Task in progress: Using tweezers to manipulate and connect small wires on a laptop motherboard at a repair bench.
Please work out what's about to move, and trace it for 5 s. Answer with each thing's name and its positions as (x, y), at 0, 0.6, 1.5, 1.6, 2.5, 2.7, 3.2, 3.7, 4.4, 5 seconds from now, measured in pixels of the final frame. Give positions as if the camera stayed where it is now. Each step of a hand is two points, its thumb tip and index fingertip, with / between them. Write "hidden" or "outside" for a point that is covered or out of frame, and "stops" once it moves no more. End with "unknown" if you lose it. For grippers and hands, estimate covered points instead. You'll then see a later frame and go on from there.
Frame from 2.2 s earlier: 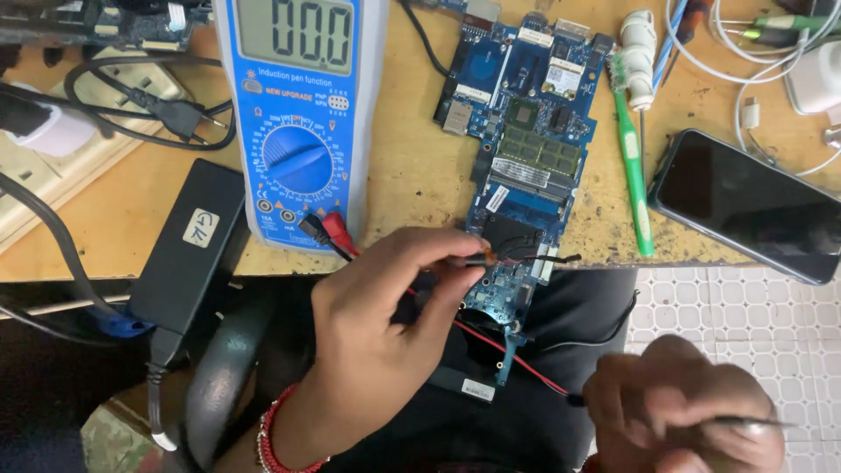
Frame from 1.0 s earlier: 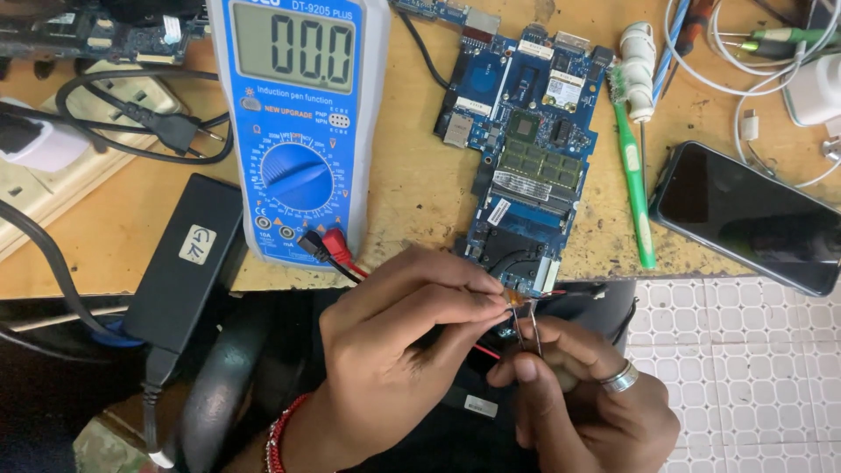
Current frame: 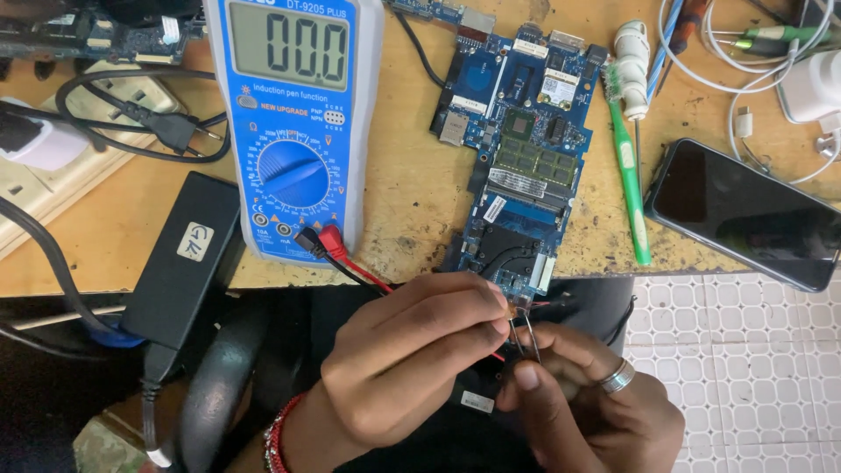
metal tweezers: (528, 347) (521, 344) (518, 353) (513, 353) (516, 358) (529, 358) (523, 362) (521, 363) (523, 366) (531, 361)
small wired power jack with orange tape: (513, 310) (513, 307) (511, 316) (508, 313) (503, 328) (500, 333) (498, 344) (499, 350) (494, 354) (484, 342)
left hand: (490, 336)/(496, 333) (482, 340)/(498, 323) (496, 336)/(497, 327) (484, 326)/(491, 329) (488, 332)/(506, 312) (488, 337)/(508, 317) (487, 352)/(495, 333) (488, 365)/(489, 350) (478, 362)/(484, 352) (465, 340)/(463, 349)
right hand: (519, 367)/(520, 333) (510, 365)/(513, 328) (505, 372)/(508, 333) (502, 374)/(508, 334) (499, 373)/(512, 334) (512, 363)/(522, 332) (507, 369)/(519, 339) (508, 374)/(525, 354) (512, 373)/(517, 349) (514, 365)/(507, 341)

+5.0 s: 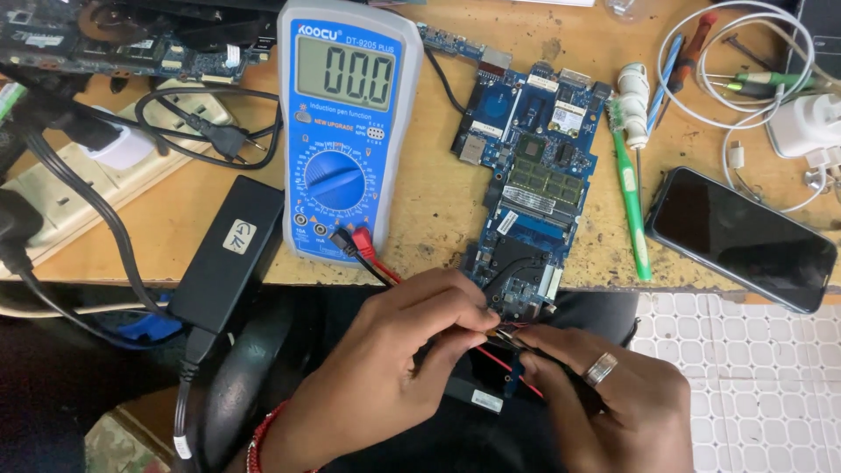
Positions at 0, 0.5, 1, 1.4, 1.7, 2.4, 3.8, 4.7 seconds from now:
metal tweezers: (539, 355) (526, 346) (557, 348) (511, 335) (521, 329) (517, 325) (512, 335) (519, 335)
small wired power jack with orange tape: (498, 330) (486, 320) (470, 296) (486, 292) (484, 286) (487, 287) (490, 306) (497, 304)
left hand: (481, 328)/(479, 335) (476, 328)/(481, 313) (458, 292)/(476, 294) (476, 301)/(486, 282) (474, 303)/(480, 275) (479, 302)/(484, 280) (484, 314)/(486, 303) (490, 318)/(490, 307)
right hand: (524, 358)/(518, 336) (522, 358)/(510, 335) (556, 358)/(543, 339) (513, 346)/(509, 324) (519, 339)/(517, 319) (519, 338)/(511, 316) (507, 349)/(512, 324) (510, 347)/(513, 325)

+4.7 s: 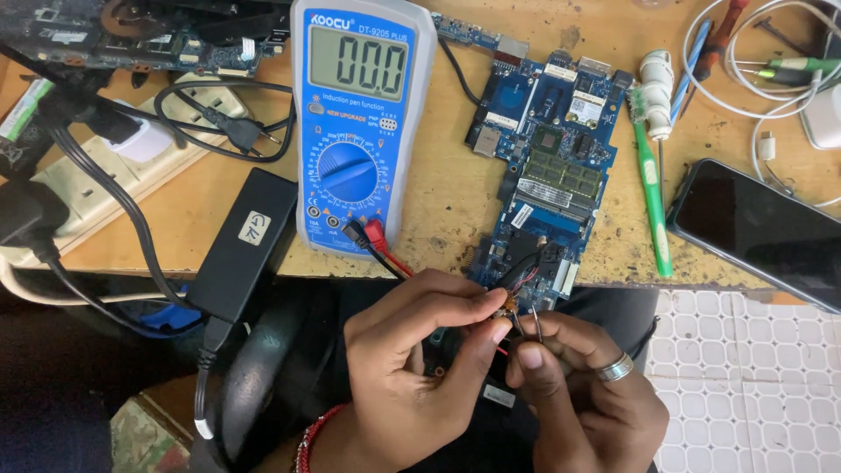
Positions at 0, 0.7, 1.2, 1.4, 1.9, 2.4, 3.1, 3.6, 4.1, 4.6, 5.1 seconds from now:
metal tweezers: (531, 334) (527, 335) (521, 347) (525, 346) (544, 345) (542, 348) (537, 351) (533, 351) stops
small wired power jack with orange tape: (509, 302) (509, 304) (509, 316) (513, 316) (507, 308) (509, 317) (517, 326) stops
left hand: (501, 316)/(501, 305) (499, 317)/(498, 308) (491, 332)/(496, 310) (492, 333)/(503, 306) (492, 325)/(498, 300) (498, 330)/(509, 305) (502, 341)/(513, 312) stops
right hand: (522, 346)/(525, 323) (519, 348)/(522, 325) (509, 357)/(518, 335) (514, 356)/(522, 330) (534, 346)/(536, 333) (535, 352)/(533, 336) (526, 361)/(532, 337) (529, 365)/(530, 339) (536, 361)/(521, 343) stops

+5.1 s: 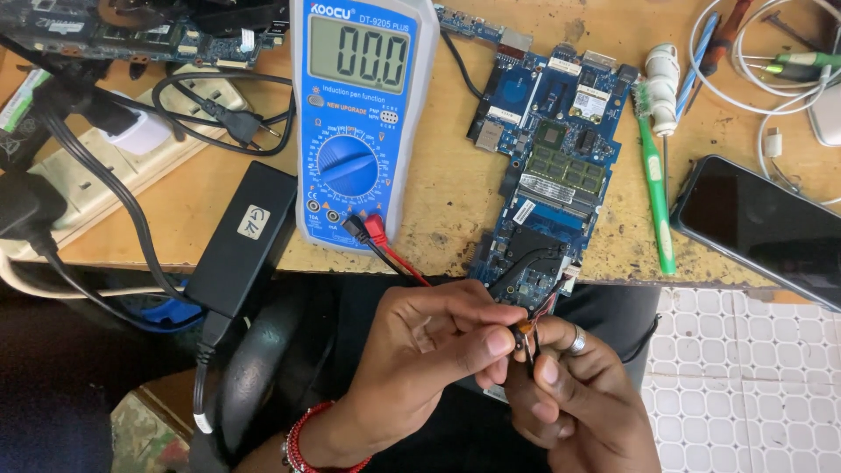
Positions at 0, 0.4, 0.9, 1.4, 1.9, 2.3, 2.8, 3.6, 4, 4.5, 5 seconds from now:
small wired power jack with orange tape: (526, 326) (513, 314) (513, 315) (509, 312) (516, 318) (519, 329) (522, 334) (519, 313) (518, 307) (511, 302) (511, 312)
left hand: (503, 337)/(520, 313) (501, 321)/(516, 291) (510, 332)/(513, 302) (507, 331)/(503, 268) (512, 333)/(510, 312) (513, 341)/(513, 320) (513, 350)/(514, 327) (508, 331)/(526, 291) (505, 319)/(523, 296) (486, 304)/(520, 291) (490, 315)/(525, 302)
right hand: (540, 362)/(523, 346) (534, 352)/(539, 333) (532, 350)/(536, 333) (537, 350)/(541, 331) (536, 348)/(534, 335) (532, 365)/(539, 343) (542, 374)/(531, 344) (549, 378)/(530, 334) (547, 374)/(532, 326) (544, 382)/(531, 333) (541, 381)/(532, 336)

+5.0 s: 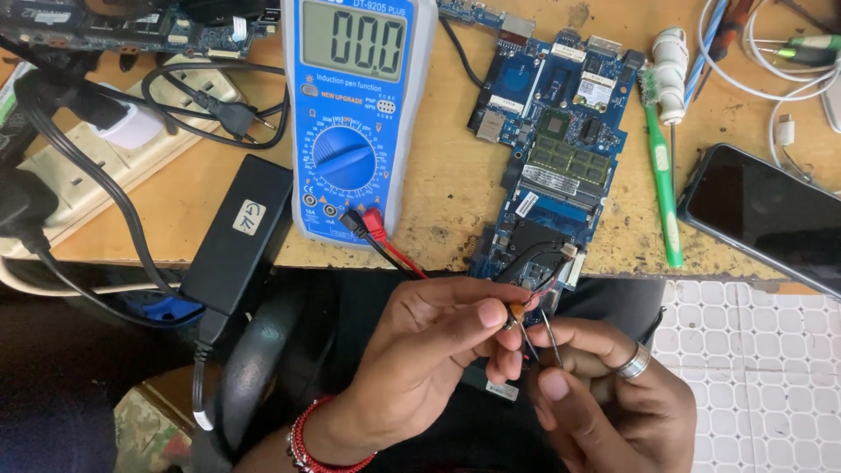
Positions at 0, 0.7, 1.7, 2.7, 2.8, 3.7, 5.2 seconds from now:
small wired power jack with orange tape: (518, 309) (528, 313) (527, 309) (531, 313) (531, 312) (533, 321) (536, 306)
left hand: (496, 312)/(532, 298) (504, 320)/(534, 307) (499, 320)/(525, 309) (502, 328)/(525, 312) (502, 329)/(526, 312) (502, 340)/(524, 320) (513, 317)/(530, 292)
right hand: (548, 379)/(539, 333) (570, 373)/(544, 333) (564, 358)/(541, 336) (566, 360)/(540, 339) (566, 362)/(540, 340) (563, 364)/(527, 361) (539, 363)/(556, 327)

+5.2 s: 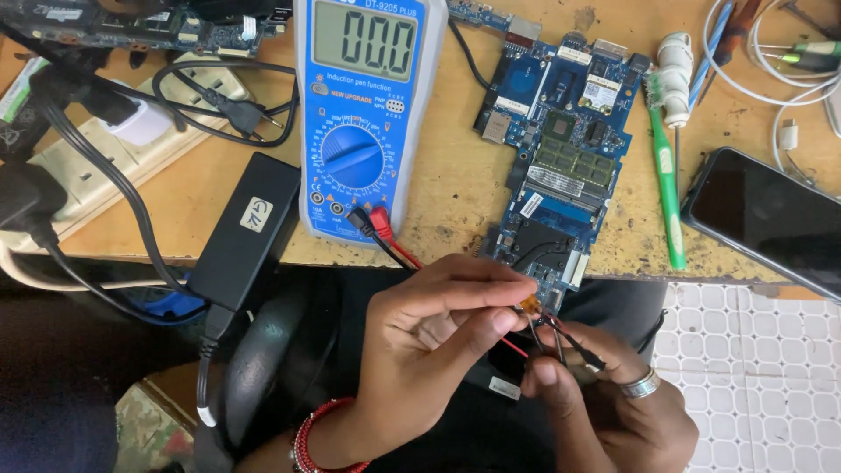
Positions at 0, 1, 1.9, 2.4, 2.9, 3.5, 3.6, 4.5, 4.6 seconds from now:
metal tweezers: (551, 347) (558, 361) (549, 364) (553, 368) (560, 367) (558, 358) stops
small wired power jack with orange tape: (532, 306) (542, 327) (544, 325) (550, 339) (555, 339) (554, 331) (553, 331) (547, 324) (548, 323)
left hand: (510, 317)/(527, 292) (529, 345)/(531, 329) (531, 342)/(527, 324) (535, 354)/(532, 336) (540, 355)/(536, 336) (541, 355)/(533, 338) (537, 354)/(531, 335) (519, 345)/(535, 316) (518, 342)/(537, 315)
right hand: (536, 363)/(553, 328) (554, 385)/(556, 349) (538, 376)/(544, 345) (552, 395)/(548, 358) (566, 386)/(543, 350) (565, 379)/(541, 343) stops

